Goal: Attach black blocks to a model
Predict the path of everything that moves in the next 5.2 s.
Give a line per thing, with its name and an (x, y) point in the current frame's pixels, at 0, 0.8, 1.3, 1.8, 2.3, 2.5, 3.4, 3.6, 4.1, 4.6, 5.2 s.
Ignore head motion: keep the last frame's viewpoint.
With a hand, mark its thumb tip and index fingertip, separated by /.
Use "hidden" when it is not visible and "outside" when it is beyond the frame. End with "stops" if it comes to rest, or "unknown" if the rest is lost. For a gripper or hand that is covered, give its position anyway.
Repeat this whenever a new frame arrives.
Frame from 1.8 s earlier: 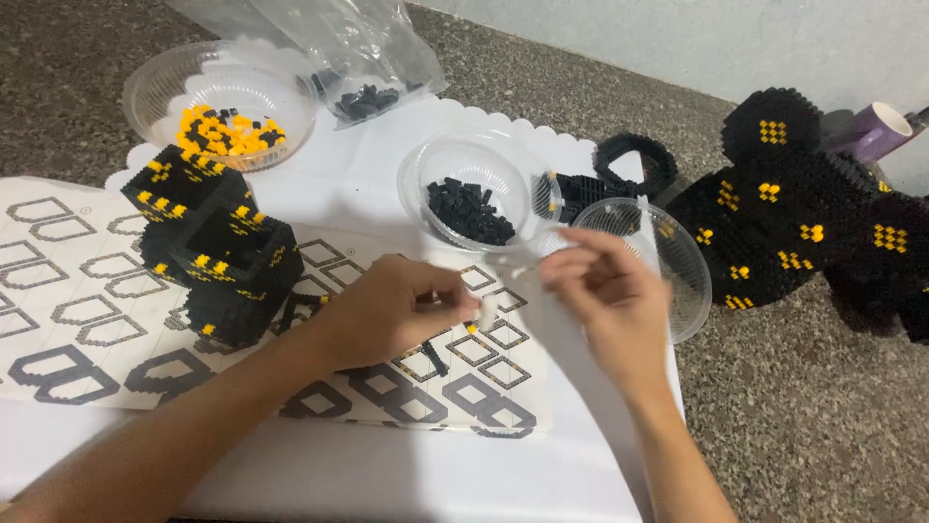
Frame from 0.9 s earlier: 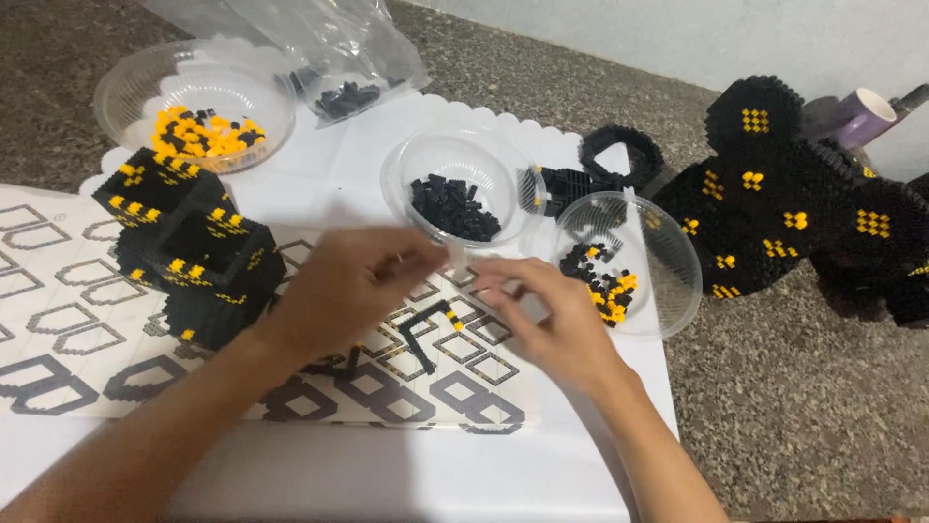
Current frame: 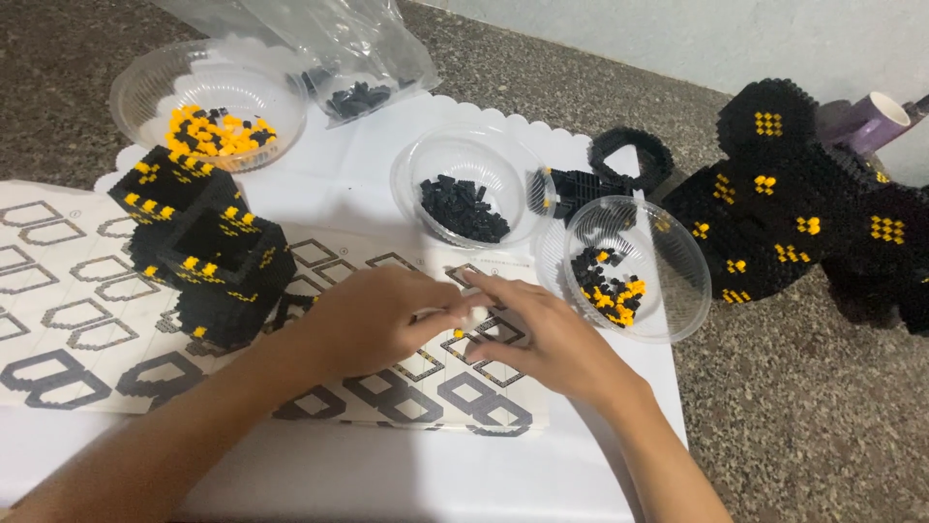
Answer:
small white plastic hammer: (476, 311) (469, 261) (458, 297) (464, 302) (460, 286) (454, 282) hidden hidden hidden hidden hidden
U-shaped black and yellow block piece: (436, 317) (436, 317) (436, 317) (436, 317) (436, 317) (436, 317) (470, 267) stops
left hand: (449, 313)/(461, 319) (450, 267)/(463, 275) (441, 293)/(446, 307) (451, 300)/(442, 316) (435, 286)/(435, 303) (437, 278)/(439, 295) (442, 273)/(449, 263) stops
right hand: (465, 362)/(460, 276) (466, 362)/(461, 278) (471, 358)/(463, 273) (467, 353)/(459, 271) (461, 356)/(462, 272) (454, 353)/(456, 269) (499, 308)/(508, 242) (509, 292)/(517, 237) (519, 273)/(516, 258) stops

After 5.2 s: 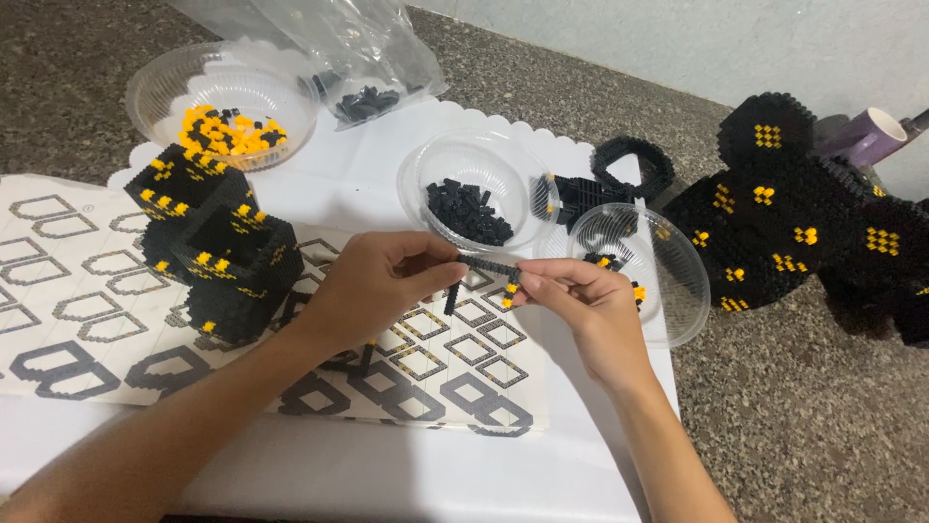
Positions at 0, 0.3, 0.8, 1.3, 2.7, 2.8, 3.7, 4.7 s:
U-shaped black and yellow block piece: (486, 269) (486, 269) (483, 264) (479, 247) (432, 221) (434, 222) (472, 221) (478, 225)
small black block: hidden hidden hidden hidden hidden (495, 203) (507, 260) hidden
left hand: (450, 273)/(459, 265) (450, 273)/(458, 267) (451, 267)/(459, 263) (446, 252)/(453, 246) (407, 206)/(425, 227) (409, 206)/(425, 230) (445, 224)/(453, 225) (452, 234)/(459, 206)
right hand: (527, 284)/(522, 267) (528, 283)/(520, 266) (540, 271)/(537, 254) (623, 263)/(619, 244) (500, 210)/(490, 194) (502, 206)/(492, 192) (513, 277)/(499, 251) (502, 288)/(494, 258)

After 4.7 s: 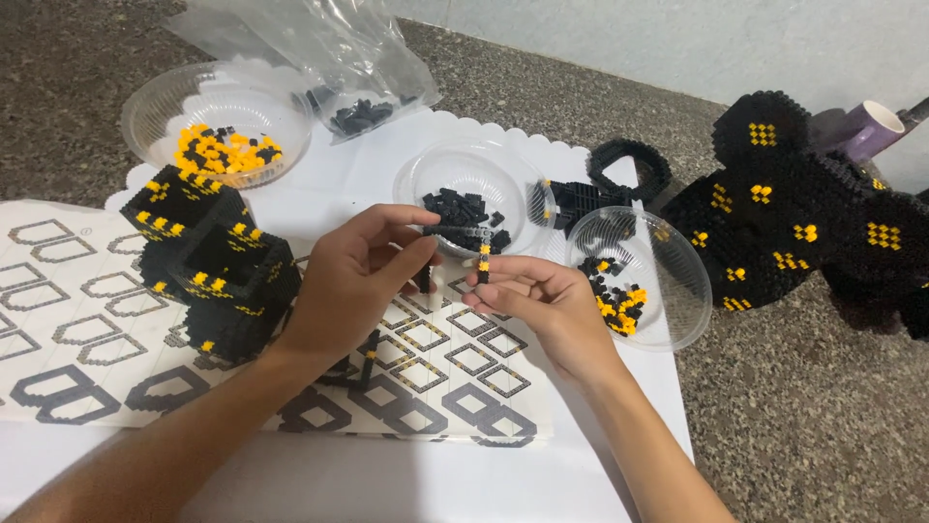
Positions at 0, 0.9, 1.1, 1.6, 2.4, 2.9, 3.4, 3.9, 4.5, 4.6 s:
U-shaped black and yellow block piece: (457, 235) (447, 264) (436, 277) (426, 261) (431, 275) stops
small black block: hidden hidden hidden (491, 278) (488, 275) (468, 300) hidden hidden hidden hidden
left hand: (431, 246)/(438, 218) (463, 292)/(473, 262) (459, 286)/(468, 269) (451, 270)/(456, 250) (450, 286)/(457, 260) stops
right hand: (486, 297)/(478, 267) (480, 299)/(470, 289) (471, 313)/(463, 299) (493, 295)/(485, 270) (495, 290)/(486, 266) (475, 313)/(469, 270) stops

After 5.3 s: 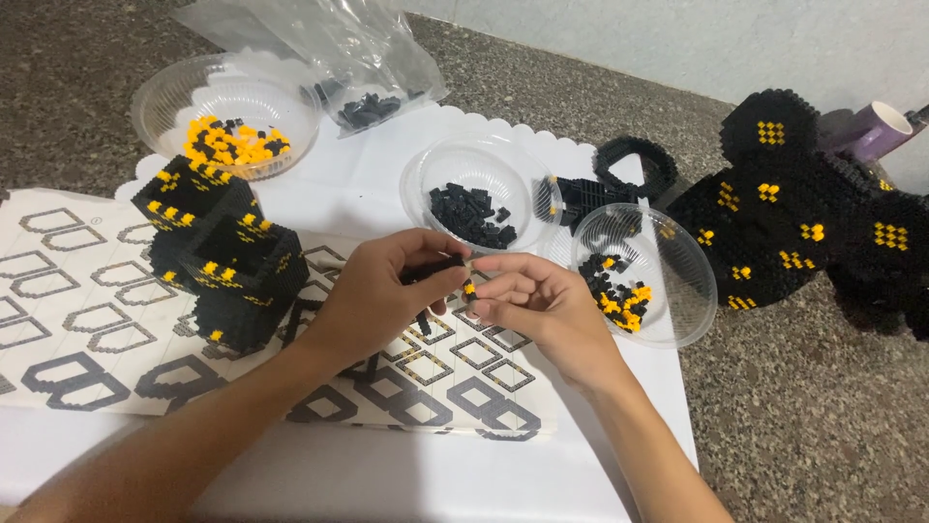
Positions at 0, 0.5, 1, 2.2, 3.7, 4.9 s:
U-shaped black and yellow block piece: (437, 269) (437, 271) (438, 269) (438, 271) (433, 271) (449, 315)
small black block: hidden hidden hidden hidden (468, 298) (471, 350)
left hand: (462, 275)/(461, 256) (462, 276)/(461, 257) (464, 278)/(461, 258) (461, 278)/(460, 258) (464, 281)/(468, 248) (423, 284)/(427, 261)
right hand: (480, 315)/(474, 266) (481, 313)/(474, 267) (480, 314)/(475, 266) (470, 311)/(471, 265) (465, 322)/(474, 247) (473, 365)/(473, 278)

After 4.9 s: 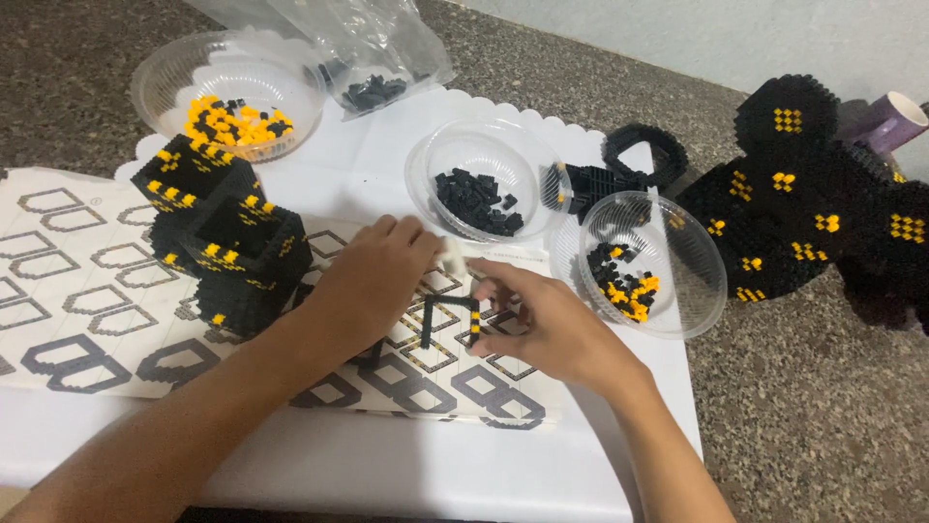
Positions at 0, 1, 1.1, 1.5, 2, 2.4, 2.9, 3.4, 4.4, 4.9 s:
small white plastic hammer: (451, 259) (487, 298) (482, 296) (478, 256) (482, 289) (483, 286) (458, 286) (483, 258) (465, 303) (464, 274)
U-shaped black and yellow block piece: (451, 305) (448, 303) (448, 303) (448, 303) (448, 303) (426, 314) (432, 311) (435, 301) stops
left hand: (424, 273)/(429, 250) (459, 295)/(461, 307) (454, 292)/(460, 306) (448, 258)/(457, 262) (467, 289)/(456, 301) (467, 288)/(460, 294) (438, 309)/(449, 284) (465, 266)/(466, 263) (457, 308)/(447, 316) (454, 279)/(417, 291)
right hand: (475, 356)/(475, 268) (482, 345)/(481, 251) (482, 345)/(481, 249) (518, 358)/(506, 309) (518, 453)/(509, 417) (494, 420)/(505, 414) (488, 434)/(500, 428) (479, 437)/(500, 436) (472, 430)/(513, 437) (469, 428)/(510, 438)

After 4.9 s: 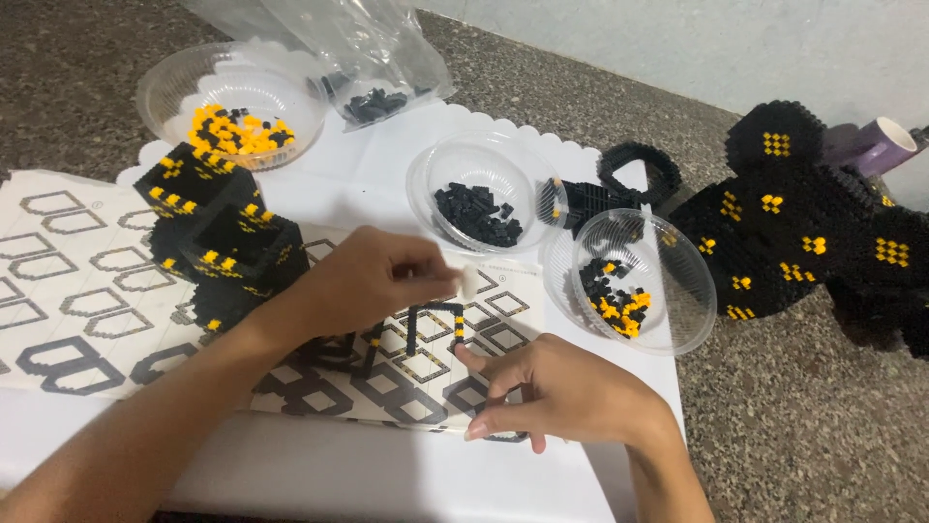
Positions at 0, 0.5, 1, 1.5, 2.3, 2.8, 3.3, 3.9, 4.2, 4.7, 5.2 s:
small white plastic hammer: (466, 283) (436, 270) (430, 272) (431, 253) hidden hidden hidden hidden hidden hidden hidden
U-shaped black and yellow block piece: (436, 311) (436, 311) (436, 311) (452, 314) (496, 269) stops
small black block: (459, 346) (459, 346) (459, 346) (468, 355) (513, 323) stops
left hand: (456, 288)/(419, 298) (444, 293)/(405, 297) (424, 269)/(428, 260) (442, 303)/(453, 290) (460, 271)/(467, 256) stops
right hand: (468, 435)/(508, 446) (473, 432)/(517, 441) (498, 368)/(497, 363) (499, 310)/(491, 288) (522, 279)/(518, 264) (526, 275)/(522, 257) (525, 277)/(520, 260) (526, 276)/(521, 259) (526, 275)/(523, 257) stops

